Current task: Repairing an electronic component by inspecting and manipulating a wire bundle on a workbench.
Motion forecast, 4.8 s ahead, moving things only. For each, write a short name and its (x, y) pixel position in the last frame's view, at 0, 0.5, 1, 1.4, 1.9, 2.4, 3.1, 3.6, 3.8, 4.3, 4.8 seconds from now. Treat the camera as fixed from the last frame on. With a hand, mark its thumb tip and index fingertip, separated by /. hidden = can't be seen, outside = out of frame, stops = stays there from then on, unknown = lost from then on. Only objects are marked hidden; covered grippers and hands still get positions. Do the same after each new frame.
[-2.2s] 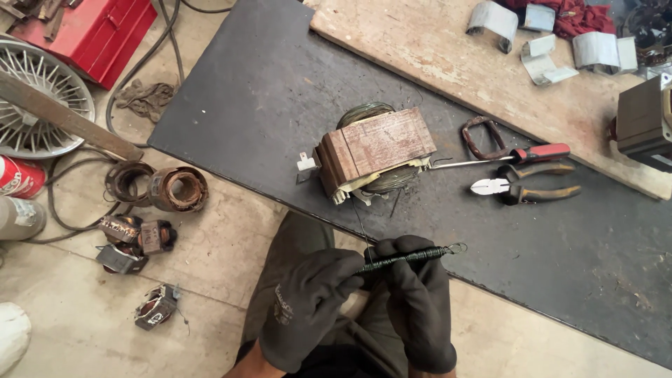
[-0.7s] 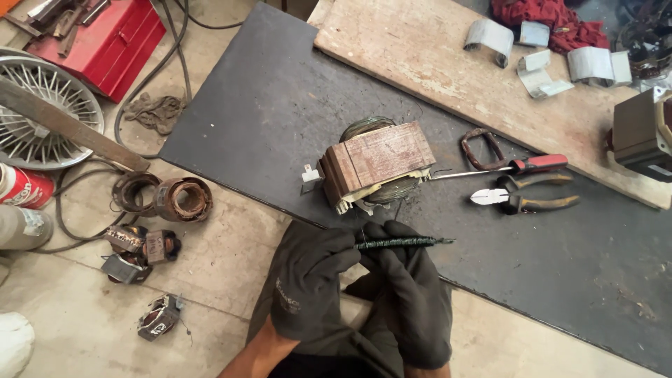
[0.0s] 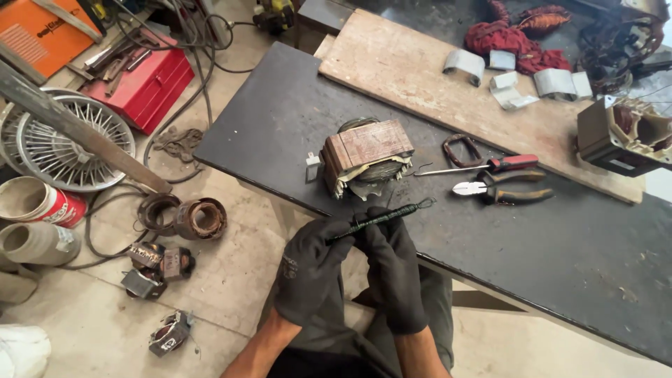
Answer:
coiled green wire bundle: (380, 219) (386, 219) (392, 222) (389, 221) (386, 216) (391, 219) (417, 231) (423, 200) (409, 182) (493, 218) outside
rusty transformer with green windings: (368, 155) (368, 155) (368, 155) (368, 155) (368, 155) (368, 155) (368, 167) (371, 168) stops
left hand: (349, 238)/(348, 227) (345, 242)/(349, 229) (346, 239)/(348, 230) (340, 224)/(351, 211) (338, 228)/(340, 224) (338, 235)/(344, 229) (325, 238)/(316, 216) (299, 217)/(299, 205) (314, 197)/(311, 179) (333, 182)/(326, 159) (358, 195)/(334, 160)
right hand: (372, 227)/(370, 211) (371, 229)/(371, 215) (375, 223)/(377, 218) (372, 223)/(372, 215) (367, 223)/(373, 203) (363, 236)/(368, 217) (407, 238)/(411, 214) (412, 202)/(419, 186) (395, 192)/(397, 174) (499, 217)/(500, 213) outside

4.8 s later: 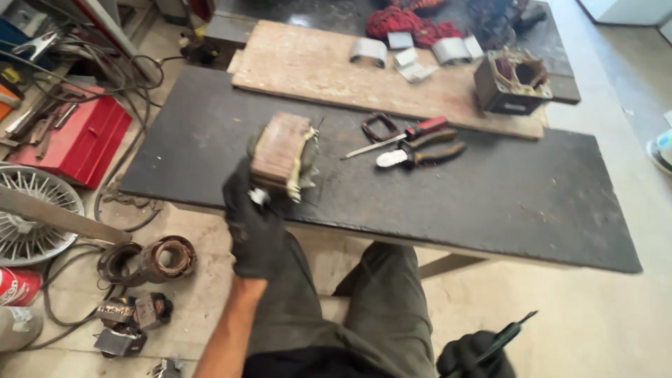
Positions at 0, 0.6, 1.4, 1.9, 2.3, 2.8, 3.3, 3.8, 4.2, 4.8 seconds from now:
coiled green wire bundle: (494, 345) outside outside outside outside outside outside outside (415, 376) (412, 367)
rusty transformer with green windings: (282, 154) (278, 172) stops
left hand: (280, 187)/(246, 160) outside outside outside outside outside outside outside outside outside/(376, 374)
right hand: (458, 329)/(461, 322) outside outside outside outside outside outside outside/(423, 368) outside/(414, 352) (411, 376)/(411, 336)

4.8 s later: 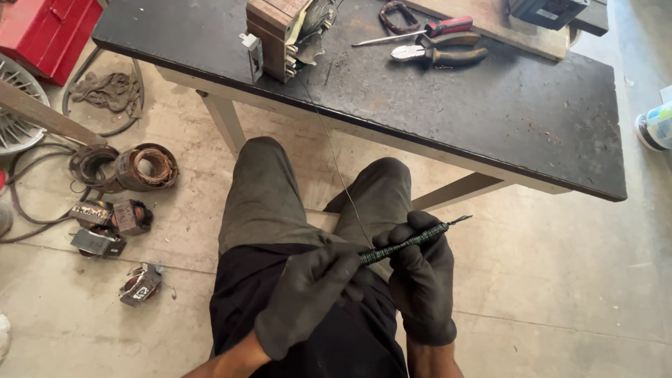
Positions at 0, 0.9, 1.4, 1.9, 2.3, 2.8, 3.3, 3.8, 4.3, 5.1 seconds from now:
coiled green wire bundle: (407, 243) (389, 231) (389, 223) (394, 220) (398, 213) (398, 207) (384, 206) (389, 197) (385, 198) (404, 225)
left hand: (356, 260)/(369, 251) (358, 266)/(358, 243) (349, 251)/(366, 242) (359, 245)/(365, 223) (358, 229)/(374, 229) (357, 239)/(346, 232) (349, 221)/(352, 199) (351, 223)/(349, 202) (348, 223)/(340, 203) (358, 252)/(358, 258)
right hand: (407, 247)/(409, 217) (390, 230)/(392, 210) (390, 224)/(390, 205) (397, 221)/(400, 208) (403, 215)/(406, 194) (398, 208)/(400, 193) (394, 211)/(401, 187) (391, 196)/(393, 187) (386, 198)/(394, 179) (407, 226)/(403, 219)

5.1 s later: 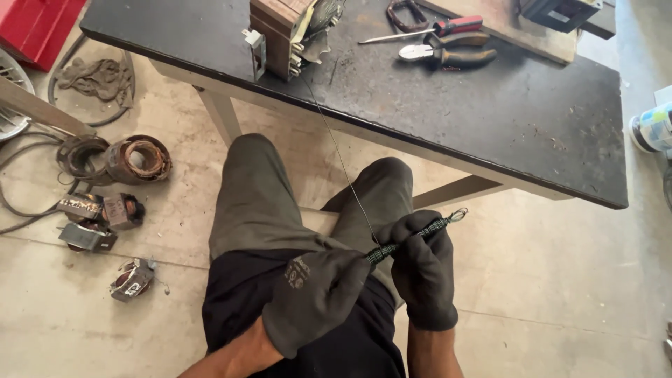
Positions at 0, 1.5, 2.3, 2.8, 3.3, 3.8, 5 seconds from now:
coiled green wire bundle: (412, 238) (413, 239) (395, 232) (397, 224) (392, 216) (388, 205) (380, 193)
left hand: (364, 266)/(363, 270) (365, 254)/(375, 240) (361, 260)/(349, 249) (361, 248)/(367, 228) (365, 236)/(370, 211) (356, 229)/(360, 208) (350, 215)/(350, 194)
right hand: (415, 240)/(410, 230) (406, 242)/(414, 230) (397, 234)/(400, 217) (399, 229)/(399, 208) (398, 219)/(400, 205) (390, 208)/(387, 199) (379, 191)/(383, 193)

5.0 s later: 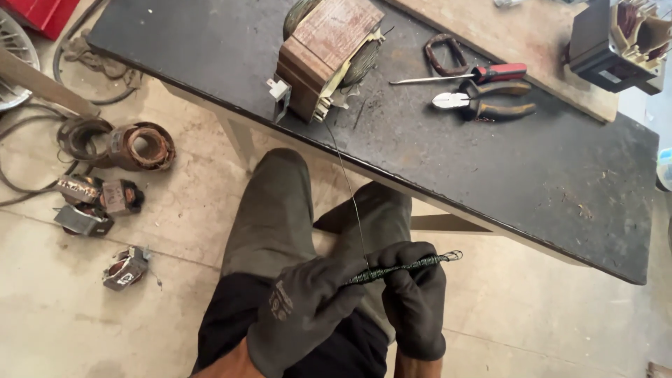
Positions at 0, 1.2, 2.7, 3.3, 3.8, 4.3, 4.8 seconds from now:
coiled green wire bundle: (397, 269) (401, 245) (414, 240) (404, 235) (398, 227) (393, 221) (390, 213)
left hand: (363, 289)/(364, 262) (368, 254)/(371, 251) (369, 247)/(387, 227) (362, 247)/(375, 227) (348, 252)/(356, 227) (356, 236)/(363, 218) (334, 239)/(351, 209)
right hand: (397, 270)/(400, 265) (401, 248)/(403, 243) (418, 245)/(420, 237) (414, 242)/(419, 223) (401, 222)/(401, 221) (399, 226)/(403, 207) (391, 206)/(394, 209)

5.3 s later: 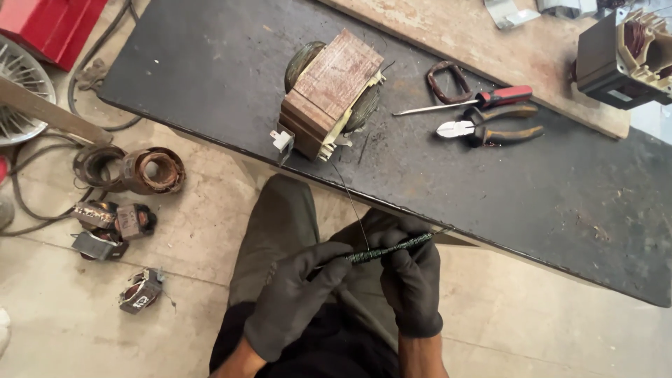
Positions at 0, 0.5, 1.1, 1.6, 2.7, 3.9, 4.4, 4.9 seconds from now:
coiled green wire bundle: (386, 250) (386, 242) (391, 235) (388, 228) (383, 214) (383, 202) (379, 197) (379, 196)
left hand: (346, 264)/(351, 250) (343, 267)/(344, 243) (338, 244)/(347, 232) (345, 249)/(346, 227) (341, 238)/(343, 214) (322, 225)/(332, 205) (326, 216)/(328, 201) (336, 229)/(333, 208)
right hand: (399, 252)/(404, 226) (392, 241)/(392, 235) (400, 241)/(404, 224) (397, 230)/(391, 222) (385, 218)/(383, 208) (369, 194)/(370, 194) (372, 200)/(380, 179) (361, 208)/(365, 186)

